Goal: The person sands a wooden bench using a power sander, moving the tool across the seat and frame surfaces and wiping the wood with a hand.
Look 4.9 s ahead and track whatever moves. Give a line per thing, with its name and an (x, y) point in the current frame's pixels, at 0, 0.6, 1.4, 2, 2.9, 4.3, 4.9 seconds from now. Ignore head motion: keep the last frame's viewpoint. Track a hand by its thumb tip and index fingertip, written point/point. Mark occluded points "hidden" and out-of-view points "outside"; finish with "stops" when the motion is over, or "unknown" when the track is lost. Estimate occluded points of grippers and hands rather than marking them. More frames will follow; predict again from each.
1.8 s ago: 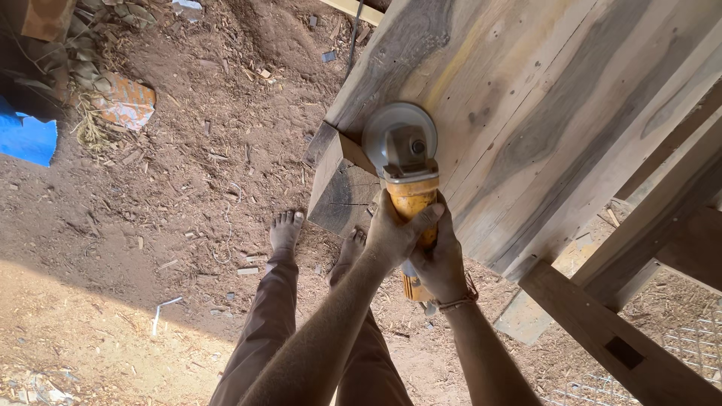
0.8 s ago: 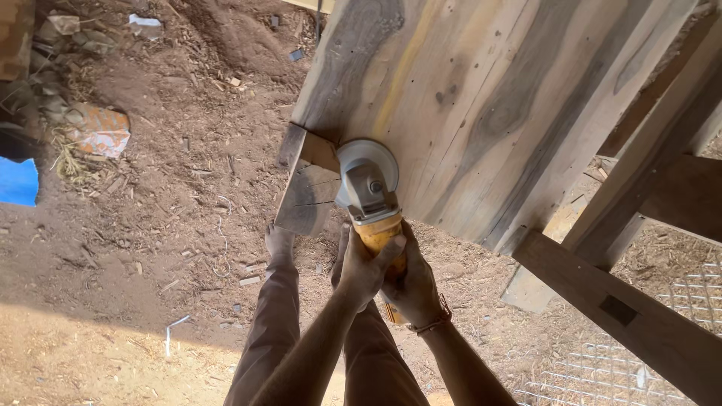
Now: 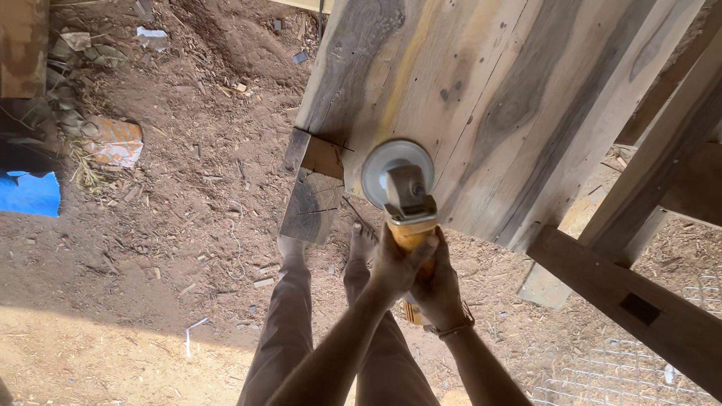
yellow angle grinder with sanding disc: (411, 226) (371, 161) (392, 139) (433, 232) (466, 275) (464, 250) (472, 371)
left hand: (434, 239)/(411, 219) (398, 166)/(378, 161) (423, 141)/(402, 143) (461, 249)/(437, 240) (481, 289)/(454, 277) (439, 306)/(417, 277) (429, 341)/(417, 305)
right hand: (407, 267)/(434, 225) (383, 214)/(399, 152) (410, 193)/(422, 129) (434, 277)/(457, 226) (442, 306)/(473, 283) (445, 292)/(478, 258) (448, 391)/(465, 376)

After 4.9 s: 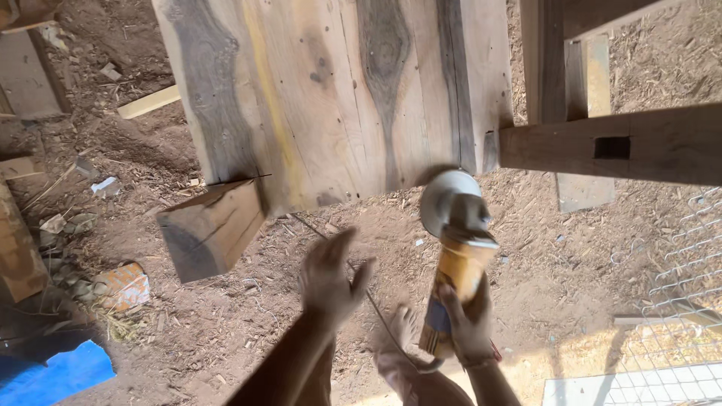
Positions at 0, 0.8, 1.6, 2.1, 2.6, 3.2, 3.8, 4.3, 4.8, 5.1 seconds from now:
yellow angle grinder with sanding disc: (463, 255) (472, 358) (385, 319) (393, 300) (394, 295) (411, 283) (412, 287) (425, 277) (422, 277) (415, 275)
left hand: (372, 255)/(353, 228) outside/(404, 351) (348, 346)/(353, 323) (358, 321)/(367, 305) (361, 314)/(360, 291) (368, 310)/(373, 277) (370, 312)/(380, 286) (378, 302)/(390, 269) (376, 303)/(389, 275) (367, 304)/(395, 274)
right hand: (443, 289)/(463, 264) (434, 385)/(453, 342) (374, 346)/(371, 312) (377, 328)/(382, 288) (379, 327)/(390, 289) (400, 318)/(400, 281) (398, 316)/(405, 280) (417, 313)/(417, 274) (410, 309)/(413, 276) (404, 298)/(404, 270)

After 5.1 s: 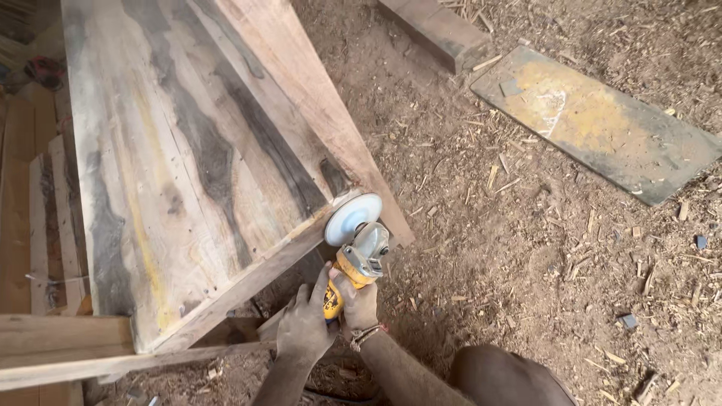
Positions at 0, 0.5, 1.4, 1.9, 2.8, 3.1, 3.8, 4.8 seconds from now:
yellow angle grinder with sanding disc: (354, 264) (355, 272) (358, 259) (354, 261) (252, 146) outside outside (301, 201)
left hand: (341, 323)/(326, 260) (338, 325)/(326, 264) (333, 321)/(324, 258) (328, 319)/(328, 265) (254, 248)/(196, 139) (141, 161)/outside (97, 149)/outside (286, 286)/(257, 195)
right hand: (335, 273)/(340, 261) (332, 282)/(338, 267) (335, 269)/(341, 257) (339, 272)/(342, 260) (231, 162)/(243, 128) outside outside (273, 221)/(282, 198)

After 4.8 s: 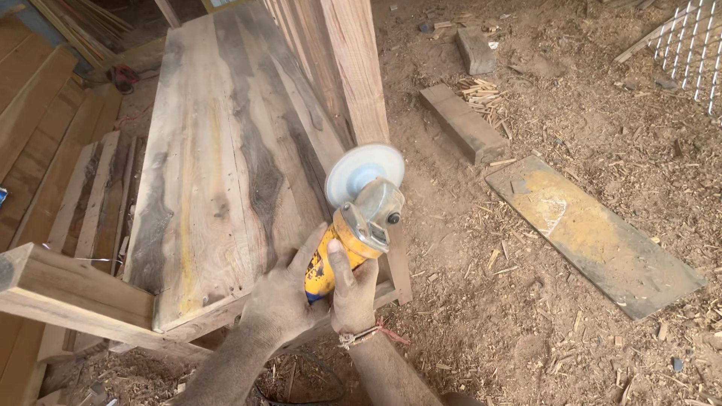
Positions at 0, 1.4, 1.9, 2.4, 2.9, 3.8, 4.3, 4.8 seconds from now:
yellow angle grinder with sanding disc: (355, 235) (283, 29) (284, 39) (301, 62) (348, 187) (367, 282) (354, 284) (368, 290)
left hand: (325, 304)/(321, 222) (282, 157)/(213, 20) (285, 171)/(217, 47) (287, 187)/(241, 69) (316, 264)/(305, 174) (333, 332)/(344, 276) (335, 333)/(331, 277) (344, 342)/(350, 281)
right hand: (333, 246)/(339, 229) (233, 24)/(263, 2) (233, 56)/(260, 21) (257, 71)/(285, 40) (318, 195)/(327, 177) (350, 285)/(356, 275) (336, 291)/(348, 273) (354, 292)/(360, 281)

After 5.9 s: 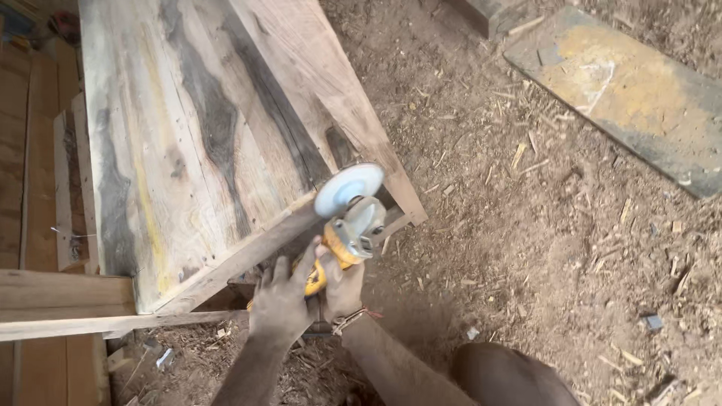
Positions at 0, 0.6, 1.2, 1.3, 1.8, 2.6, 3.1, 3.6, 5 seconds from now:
yellow angle grinder with sanding disc: (342, 242) (324, 249) (322, 251) (333, 250) (305, 291) (225, 348) (184, 366) (201, 347) (112, 377)
left hand: (319, 304)/(314, 245) (315, 299)/(293, 249) (317, 306)/(292, 259) (319, 309)/(298, 260) (305, 328)/(268, 299) (217, 368)/(223, 329) (186, 378)/(186, 351) (195, 370)/(197, 335) outside/(125, 357)
right hand: (321, 255)/(327, 241) (297, 263)/(310, 241) (298, 272)/(312, 247) (304, 267)/(313, 247) (280, 316)/(292, 288) (267, 346)/(250, 308) (228, 369)/(210, 337) (233, 349)/(221, 321) (178, 385)/(98, 356)

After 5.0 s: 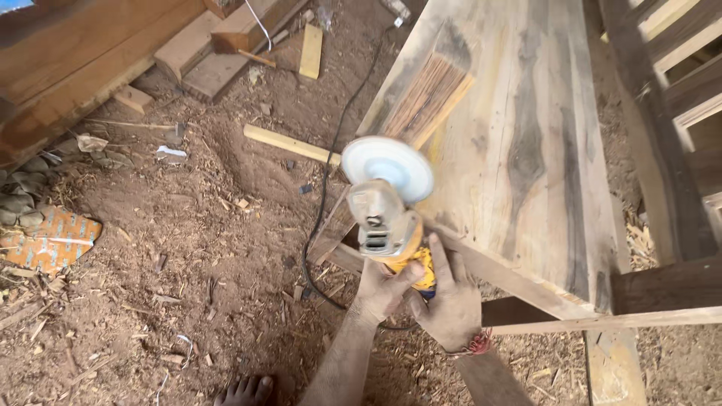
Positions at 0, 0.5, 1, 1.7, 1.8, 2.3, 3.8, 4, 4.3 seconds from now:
yellow angle grinder with sanding disc: (390, 231) (392, 220) (397, 219) (367, 243) (365, 248) (377, 260) (429, 200) (408, 219) (442, 200)
left hand: (419, 268)/(409, 232) (437, 241)/(431, 217) (437, 244)/(423, 214) (402, 265)/(387, 236) (400, 268)/(386, 239) (413, 280)/(398, 252) (480, 236)/(462, 197) (461, 243)/(444, 207) (481, 238)/(464, 201)
right hand: (412, 290)/(442, 231) (422, 281)/(453, 214) (426, 285)/(446, 216) (399, 299)/(408, 241) (400, 302)/(407, 244) (409, 314)/(419, 254) (450, 272)/(491, 200) (435, 280)/(472, 210) (455, 274)/(500, 205)

